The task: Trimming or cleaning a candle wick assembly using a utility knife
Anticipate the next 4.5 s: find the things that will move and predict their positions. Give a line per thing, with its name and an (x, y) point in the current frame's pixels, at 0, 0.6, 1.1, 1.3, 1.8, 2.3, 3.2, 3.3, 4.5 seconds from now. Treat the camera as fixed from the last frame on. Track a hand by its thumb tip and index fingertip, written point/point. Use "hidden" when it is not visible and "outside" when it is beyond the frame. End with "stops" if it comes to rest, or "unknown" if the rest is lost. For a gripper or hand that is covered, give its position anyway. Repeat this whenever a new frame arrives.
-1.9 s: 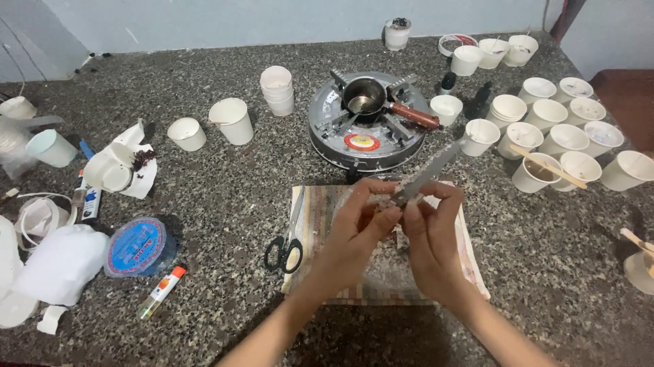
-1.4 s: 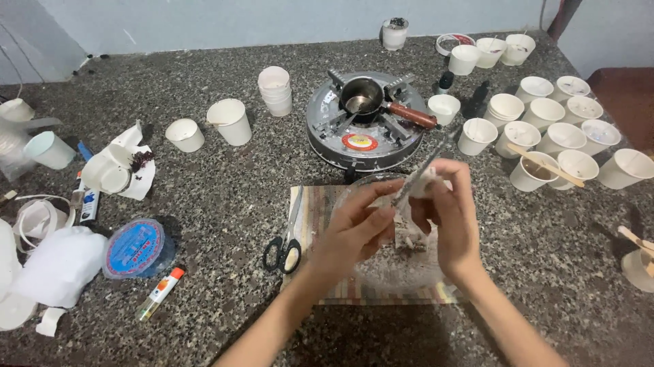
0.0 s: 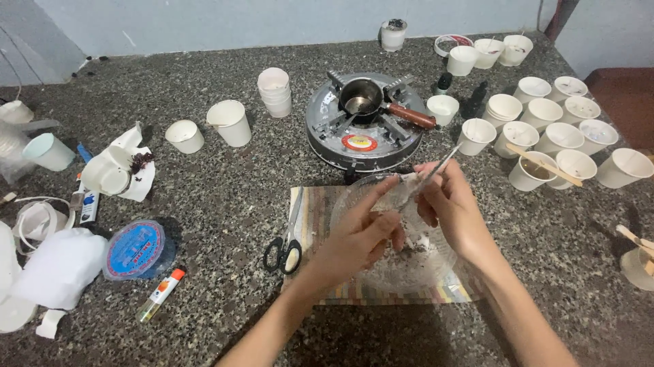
knife with yellow-orange handle: (403, 207) (399, 204) (396, 199) (399, 204) (397, 197) (406, 205) (398, 194) stops
left hand: (395, 212)/(399, 180) (399, 217)/(398, 179) (395, 210)/(396, 181) (401, 216)/(399, 179) (395, 212)/(396, 184) (405, 221)/(404, 178) (395, 207)/(395, 190) stops
right hand: (430, 179)/(416, 173) (428, 186)/(409, 175) (422, 183)/(407, 183) (427, 185)/(413, 179) (422, 191)/(408, 186) stops

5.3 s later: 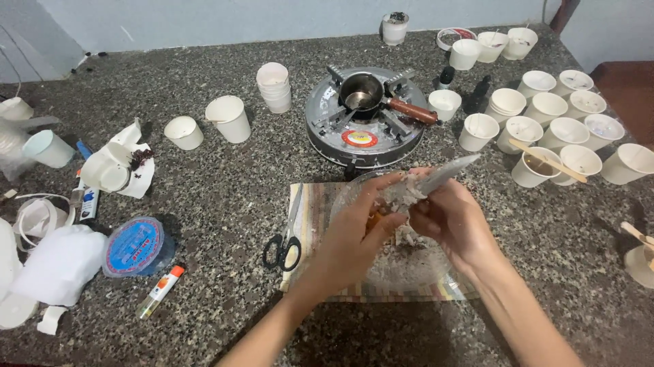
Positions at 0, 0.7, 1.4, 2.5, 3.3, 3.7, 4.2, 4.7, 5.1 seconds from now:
knife with yellow-orange handle: (406, 199) (408, 202) (409, 202) (394, 191) (399, 200) (392, 202) (389, 199) (405, 210) (396, 198)
small white piece of candle wax: (414, 181) (414, 182) (414, 183) (407, 193) (409, 188) (409, 191) (413, 181) (415, 179) (406, 176)
left hand: (401, 216)/(400, 179) (405, 220)/(401, 180) (404, 218)/(402, 177) (391, 204)/(387, 192) (398, 213)/(399, 171) (385, 213)/(396, 195) (382, 207)/(389, 191) (399, 221)/(397, 185) (389, 208)/(390, 176)
right hand: (430, 193)/(411, 179) (432, 188)/(412, 177) (431, 195)/(410, 177) (410, 195)/(399, 193) (406, 205)/(416, 204) (407, 201)/(414, 199) (421, 182)/(410, 177) (421, 178)/(408, 167) (413, 192)/(402, 178)

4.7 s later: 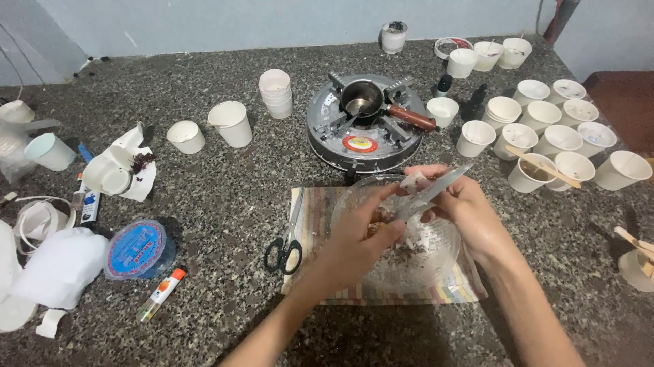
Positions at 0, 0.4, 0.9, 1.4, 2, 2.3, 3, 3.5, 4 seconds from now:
knife with yellow-orange handle: (405, 213) (396, 201) (399, 202) (392, 198) (403, 206) (403, 204) (399, 201) stops
left hand: (399, 224)/(397, 189) (389, 211)/(390, 180) (392, 215)/(397, 179) (389, 206)/(394, 185) (395, 216)/(398, 183) (396, 215)/(399, 184) (393, 213)/(396, 182) (397, 216)/(398, 181) (394, 211)/(396, 179)
right hand: (420, 182)/(407, 171) (413, 196)/(402, 182) (412, 200)/(404, 193) (402, 209)/(397, 200) (417, 201)/(404, 188) (417, 201)/(405, 181) (414, 199)/(407, 195) (418, 198)/(408, 180) (414, 197)/(406, 185)

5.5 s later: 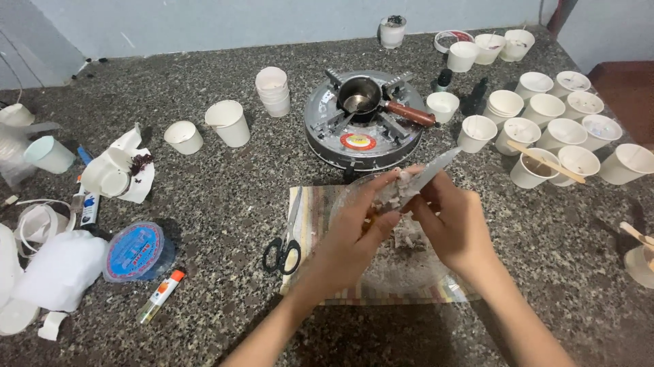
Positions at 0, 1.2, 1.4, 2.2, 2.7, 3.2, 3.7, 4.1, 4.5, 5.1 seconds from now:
left hand: (396, 218)/(396, 181) (386, 206)/(388, 184) (392, 212)/(396, 176) (385, 205)/(390, 180) (390, 212)/(393, 176) (384, 206)/(388, 183) (392, 209)/(395, 180) (389, 209)/(394, 177) (387, 206)/(389, 185) (393, 213)/(394, 182)
right hand: (412, 192)/(407, 187) (402, 199)/(405, 196) (411, 188)/(406, 179) (403, 195)/(404, 186) (416, 194)/(409, 176) (405, 195)/(405, 189) (412, 190)/(409, 189) (418, 195)/(408, 174) (404, 195)/(404, 190) (419, 193)/(414, 174)

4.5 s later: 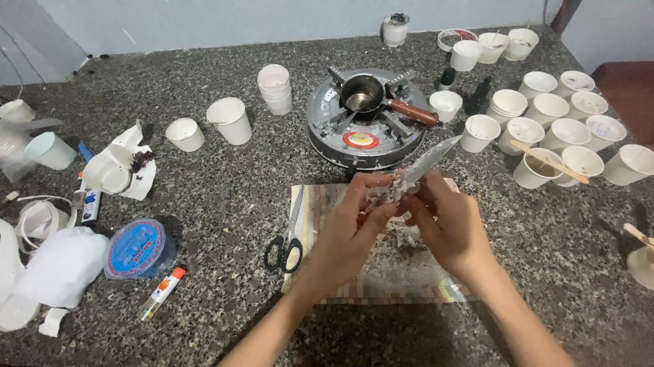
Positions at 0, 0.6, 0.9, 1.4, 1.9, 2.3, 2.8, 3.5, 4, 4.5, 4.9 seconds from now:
right hand: (408, 194)/(408, 189) (423, 192)/(418, 173) (424, 193)/(417, 168) (411, 196)/(414, 183) (412, 193)/(416, 179) (427, 194)/(418, 171) (414, 195)/(417, 183) (423, 192)/(414, 167) (408, 192)/(411, 181) (417, 193)/(415, 171) (421, 192)/(414, 168)

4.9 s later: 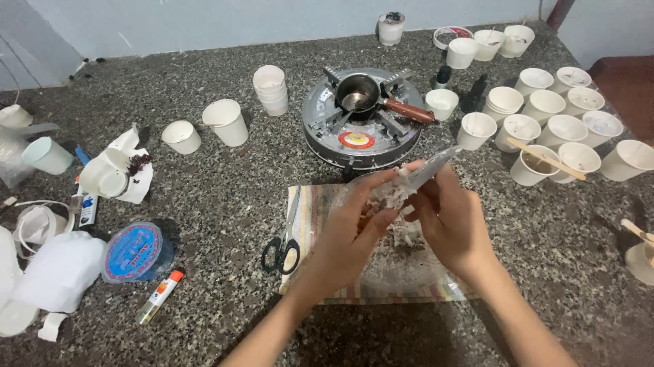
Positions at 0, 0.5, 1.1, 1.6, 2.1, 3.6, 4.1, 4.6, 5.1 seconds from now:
knife with yellow-orange handle: (399, 197) (392, 189) (400, 199) (396, 194) (391, 189) (390, 188) (379, 210) (388, 207) (386, 201)
left hand: (394, 213)/(395, 179) (380, 202)/(387, 182) (394, 214)/(394, 176) (389, 210)/(392, 180) (383, 204)/(386, 188) (380, 201)/(386, 184) (375, 196)/(386, 187) (382, 216)/(392, 202) (378, 212)/(390, 198)
right hand: (416, 192)/(408, 167) (405, 194)/(407, 181) (419, 192)/(409, 168) (413, 196)/(410, 174) (406, 200)/(410, 185) (410, 197)/(408, 187) (412, 200)/(404, 185) (413, 200)/(409, 189) (415, 197)/(411, 183)

